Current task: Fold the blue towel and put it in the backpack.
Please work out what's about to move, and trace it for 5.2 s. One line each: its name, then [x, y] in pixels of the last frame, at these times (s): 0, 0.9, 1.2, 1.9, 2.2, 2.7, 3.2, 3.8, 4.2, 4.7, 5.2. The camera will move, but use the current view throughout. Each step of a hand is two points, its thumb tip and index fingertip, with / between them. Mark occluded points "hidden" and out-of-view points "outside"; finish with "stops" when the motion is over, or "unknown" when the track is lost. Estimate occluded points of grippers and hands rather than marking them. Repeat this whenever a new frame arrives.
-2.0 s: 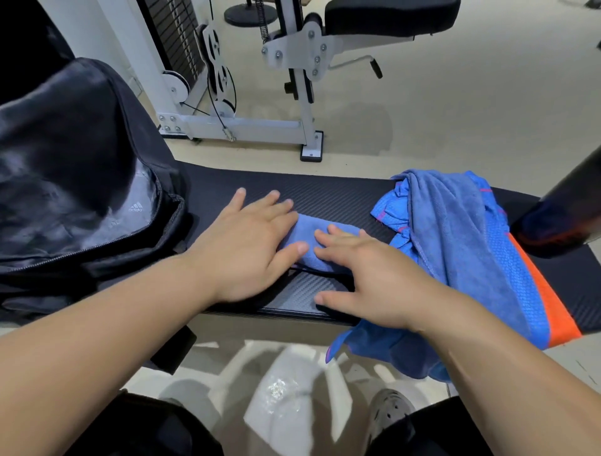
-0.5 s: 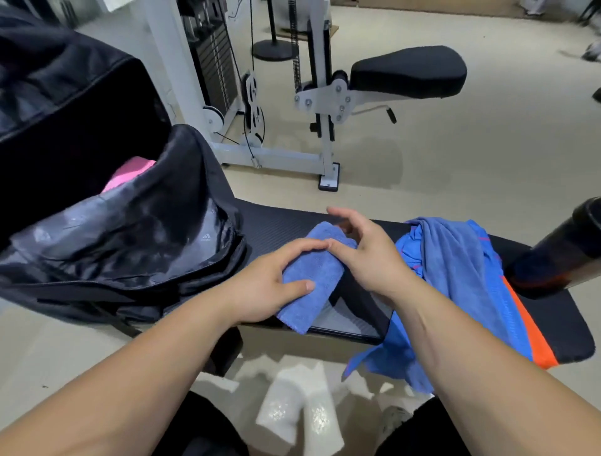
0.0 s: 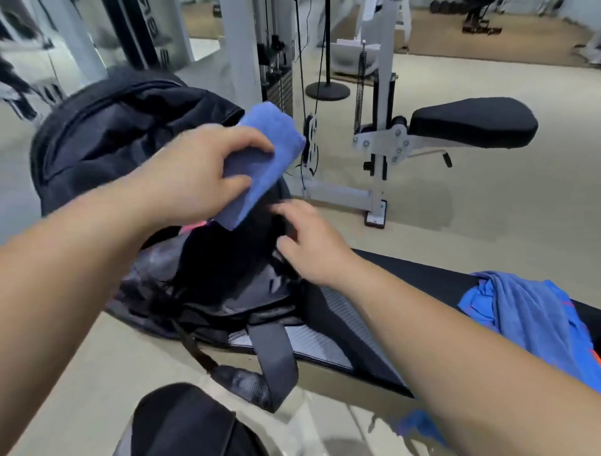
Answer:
small folded blue towel: [263, 160] [215, 106] [317, 189] [310, 231] [309, 233] [311, 239] [311, 244] [316, 219] [316, 219] [316, 219] hidden
black backpack: [188, 230] [228, 235] [247, 233] [234, 222] [233, 224] [233, 223] [234, 219] [233, 219] [212, 210] [155, 198] [246, 251]
left hand: [242, 182]/[272, 153] [191, 134]/[213, 117] [295, 198]/[318, 176] [306, 240]/[304, 210] [293, 247]/[306, 214] [316, 258]/[311, 207] [319, 263]/[315, 222] [343, 285]/[354, 244] [264, 267]/[290, 229] [251, 258]/[258, 229] [460, 341]/[448, 307]
right hand: [283, 239]/[265, 210] [341, 274]/[344, 267] [340, 278]/[340, 268] [340, 281]/[341, 272] [337, 283]/[338, 274] [340, 290]/[339, 280] [341, 290]/[343, 281] [310, 308]/[353, 227] [260, 282]/[310, 202] [255, 260]/[273, 213] [478, 345]/[491, 327]

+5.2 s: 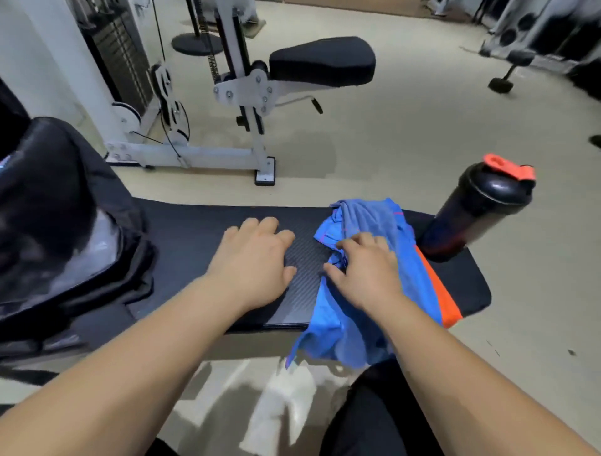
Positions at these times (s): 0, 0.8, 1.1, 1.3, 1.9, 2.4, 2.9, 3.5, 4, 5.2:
blue microfiber towel: [371, 230] [371, 270] [375, 269] [377, 265] [364, 286] [314, 334] [268, 345] [261, 311] [254, 335] [286, 357]
left hand: [297, 265]/[289, 237] [361, 287]/[362, 298] [361, 283]/[364, 288] [369, 281]/[365, 282] [331, 230]/[338, 233] [309, 283]/[316, 288] [260, 262]/[269, 263] [168, 252]/[172, 256] [181, 279]/[184, 288] [195, 267]/[188, 278]
right hand: [325, 265]/[338, 247] [366, 285]/[372, 290] [376, 285]/[379, 288] [371, 292]/[373, 295] [395, 260]/[389, 254] [316, 283]/[309, 288] [298, 294]/[315, 292] [387, 263]/[389, 256] [392, 280]/[389, 279] [388, 250]/[394, 256]

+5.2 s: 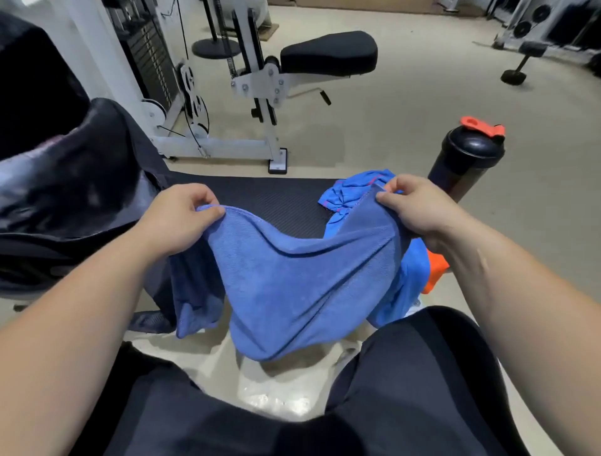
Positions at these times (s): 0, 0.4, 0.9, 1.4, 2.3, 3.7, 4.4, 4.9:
blue microfiber towel: [291, 277] [298, 267] [301, 231] [299, 239] [309, 231] [336, 222] [337, 224] [341, 222]
left hand: [220, 207]/[215, 215] [246, 229]/[223, 230] [245, 165]/[237, 171] [263, 166]/[253, 171] [195, 218]/[180, 216] [267, 252]/[271, 246] [286, 285]/[247, 261] [298, 268]/[271, 255]
right hand: [376, 194]/[380, 198] [379, 214]/[391, 217] [387, 152]/[385, 156] [319, 205]/[331, 184] [274, 227]/[277, 200] [275, 232]/[258, 219] [268, 232]/[271, 230] [299, 211]/[291, 202]

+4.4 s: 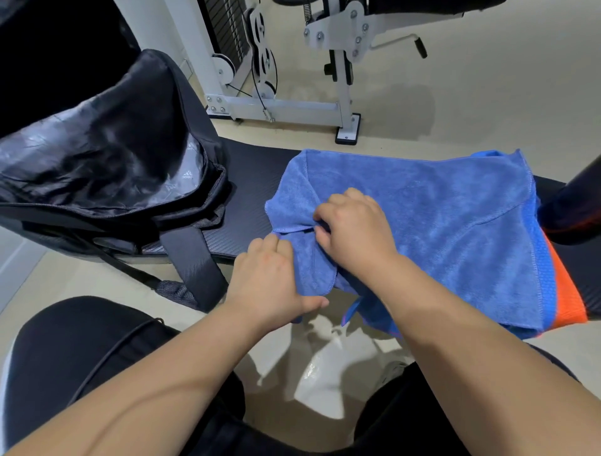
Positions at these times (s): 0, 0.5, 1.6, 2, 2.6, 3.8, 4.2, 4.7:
blue microfiber towel: [413, 230] [420, 229] [387, 230] [381, 228] [289, 213] [379, 214] [396, 210] [397, 231]
left hand: [331, 299]/[289, 259] [350, 279]/[318, 258] [265, 245]/[269, 248] [261, 232]/[259, 239] [164, 165]/[168, 168] [361, 263]/[378, 245] [428, 266]/[441, 243] [359, 242]/[358, 241]
right hand: [319, 226]/[323, 223] [362, 205]/[354, 192] [338, 202]/[344, 199] [334, 182]/[352, 177] [264, 119]/[255, 94] [386, 172]/[379, 151] [457, 166]/[436, 138] [398, 180]/[403, 170]

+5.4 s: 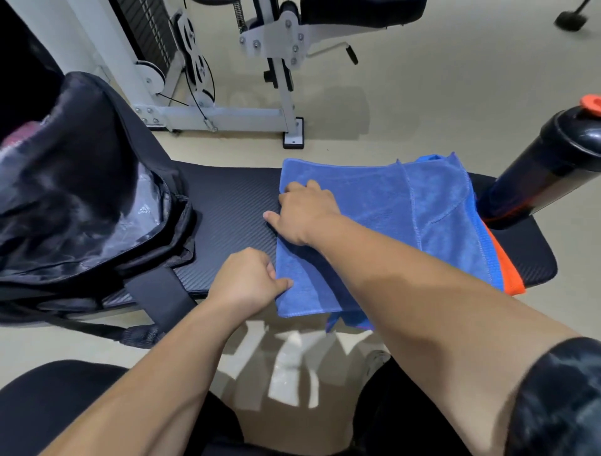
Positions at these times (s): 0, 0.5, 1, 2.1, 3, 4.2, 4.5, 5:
blue microfiber towel: [376, 226] [305, 229] [300, 234] [305, 235] [318, 238] [316, 239] [312, 259] [313, 260]
left hand: [289, 281]/[270, 283] [203, 273]/[186, 271] [319, 270]/[297, 270] [337, 295]/[329, 291] [393, 292]/[391, 289] [316, 263]/[287, 223] [296, 266]/[277, 262] [264, 219]/[251, 205]
right hand: [265, 212]/[286, 207] [199, 212]/[212, 185] [334, 191]/[340, 181] [322, 206]/[329, 188] [369, 207]/[374, 192] [323, 260]/[332, 215] [336, 273]/[335, 253] [365, 207]/[359, 202]

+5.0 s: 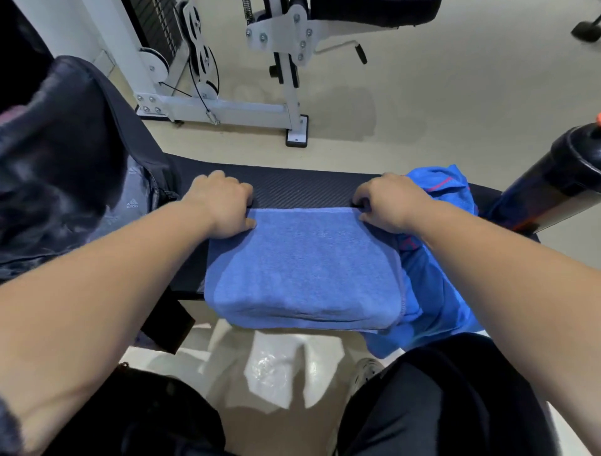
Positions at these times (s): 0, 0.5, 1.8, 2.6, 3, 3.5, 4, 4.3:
blue microfiber towel: [305, 266] [304, 265] [301, 232] [300, 248] [286, 248] stops
left hand: [257, 220]/[244, 204] [251, 219]/[242, 214] [220, 257]/[217, 255] [200, 283]/[215, 281] [245, 245]/[231, 227] [263, 258]/[235, 214] [241, 249]/[238, 216] [237, 252]/[236, 215]
right hand: [362, 213]/[357, 208] [356, 211]/[364, 209] [382, 263]/[378, 258] [392, 288]/[385, 287] [316, 232]/[317, 208] [295, 259]/[312, 209] [276, 251]/[293, 208] [276, 250]/[294, 208]

